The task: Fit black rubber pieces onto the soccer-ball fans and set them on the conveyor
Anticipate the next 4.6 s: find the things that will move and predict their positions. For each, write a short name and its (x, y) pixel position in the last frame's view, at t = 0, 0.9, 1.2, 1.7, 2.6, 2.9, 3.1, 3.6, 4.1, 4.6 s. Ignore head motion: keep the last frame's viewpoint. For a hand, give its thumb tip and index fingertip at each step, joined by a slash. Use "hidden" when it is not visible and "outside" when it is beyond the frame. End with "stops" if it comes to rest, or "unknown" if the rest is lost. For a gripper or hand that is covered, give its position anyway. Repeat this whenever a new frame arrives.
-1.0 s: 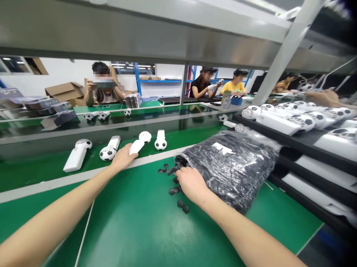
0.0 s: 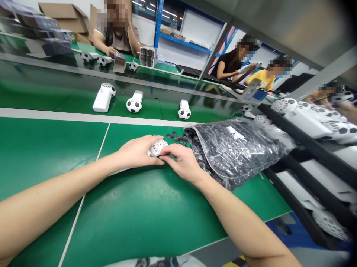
white soccer-ball fan: (146, 154) (147, 156) (139, 146) (140, 146) (140, 145) (140, 145) (140, 145) (140, 144) (149, 140) (153, 142)
left hand: (163, 163)/(163, 138) (156, 161)/(161, 140) (142, 151)/(161, 140) (143, 150)/(163, 141) (162, 166)/(160, 141) (165, 162)/(159, 144) (165, 160)/(160, 145) (163, 160)/(160, 146) (157, 165)/(163, 144) (152, 163)/(162, 150)
right hand: (162, 157)/(160, 158) (178, 145)/(178, 146) (177, 157)/(176, 155) (175, 151)/(170, 149) (164, 159)/(159, 160) (162, 158)/(166, 149) (162, 157)/(166, 148) (160, 158)/(164, 148) (185, 139)/(186, 141) (178, 146)/(176, 147)

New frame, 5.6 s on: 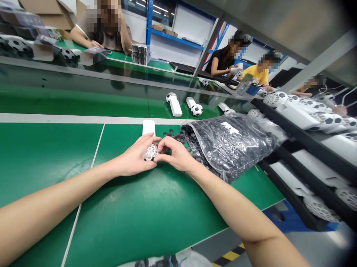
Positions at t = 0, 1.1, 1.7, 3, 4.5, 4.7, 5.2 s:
white soccer-ball fan: (150, 141) (150, 140) (151, 139) (159, 145) (160, 149) (162, 148) (137, 103)
left hand: (156, 162)/(162, 143) (155, 160)/(158, 139) (152, 158)/(159, 138) (151, 163)/(155, 146) (140, 161)/(146, 135) (142, 162)/(147, 137) (130, 118)/(119, 101)
right hand: (154, 159)/(161, 152) (155, 158)/(159, 155) (162, 135)/(163, 136) (153, 155)/(150, 158) (176, 135)/(173, 135) stops

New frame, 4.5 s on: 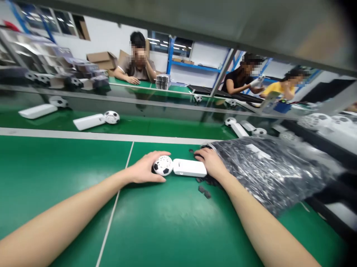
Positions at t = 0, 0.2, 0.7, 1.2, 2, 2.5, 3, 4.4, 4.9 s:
white soccer-ball fan: (178, 167) (178, 166) (152, 119) (230, 129) stops
white soccer-ball fan: (96, 120) (96, 120) (96, 120) (96, 120) (133, 121) (161, 123) stops
left hand: (164, 179)/(169, 154) (164, 180)/(170, 156) (155, 137)/(147, 122) (156, 142)/(154, 137) (124, 126)/(120, 122) (127, 126)/(127, 127) (129, 131)/(128, 130) unknown
right hand: (197, 155)/(194, 154) (197, 155)/(195, 155) (194, 156)/(193, 155) (194, 157)/(193, 156) (195, 157)/(193, 156) (194, 157)/(193, 156) (194, 157)/(193, 156) (187, 159)/(186, 157) (213, 150)/(221, 146)

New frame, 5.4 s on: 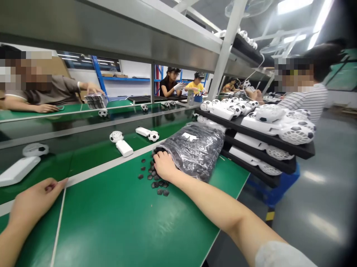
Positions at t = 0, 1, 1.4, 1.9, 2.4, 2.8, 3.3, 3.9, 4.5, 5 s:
handful of black rubber pieces: (160, 156) (156, 165) (153, 172) (148, 175) (137, 169) (139, 173) (143, 185) (146, 173) (149, 174) (149, 177)
right hand: (153, 162)/(155, 159) (146, 154)/(147, 160) (141, 157)/(143, 162) (143, 155)/(147, 159) (124, 207)/(135, 193) (123, 208)/(126, 190) (120, 215)/(122, 189) (133, 180)/(138, 174) (139, 159)/(143, 162) (137, 160)/(139, 168)

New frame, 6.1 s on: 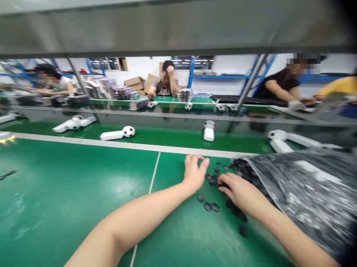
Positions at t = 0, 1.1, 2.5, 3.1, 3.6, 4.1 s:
white soccer-ball fan: (85, 121) (85, 121) (85, 121) (85, 121) (115, 121) (123, 132)
left hand: (206, 160)/(204, 161) (218, 163)/(214, 162) (205, 175)/(202, 170) (163, 140)/(160, 133) (118, 127)/(113, 122) (128, 140)/(119, 138)
right hand: (220, 185)/(217, 186) (231, 183)/(228, 178) (216, 188)/(211, 189) (209, 189)/(205, 184) (204, 190)/(195, 185) (202, 182)/(194, 177)

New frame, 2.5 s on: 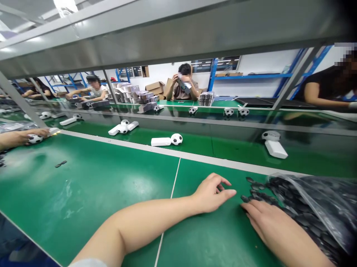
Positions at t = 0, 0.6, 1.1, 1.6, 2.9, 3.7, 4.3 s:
white soccer-ball fan: (131, 125) (131, 125) (140, 125) (148, 137) (232, 203) (233, 208) (229, 194)
left hand: (236, 194)/(232, 187) (187, 147)/(183, 140) (142, 130)/(138, 126) (151, 144)/(143, 142) (232, 215)/(224, 180) (229, 212)/(225, 184) (210, 193)/(228, 183)
right hand: (251, 212)/(243, 211) (241, 211)/(235, 204) (235, 211)/(222, 203) (232, 201)/(222, 194) (234, 209)/(233, 208) (236, 199)/(235, 186) (245, 200)/(243, 199)

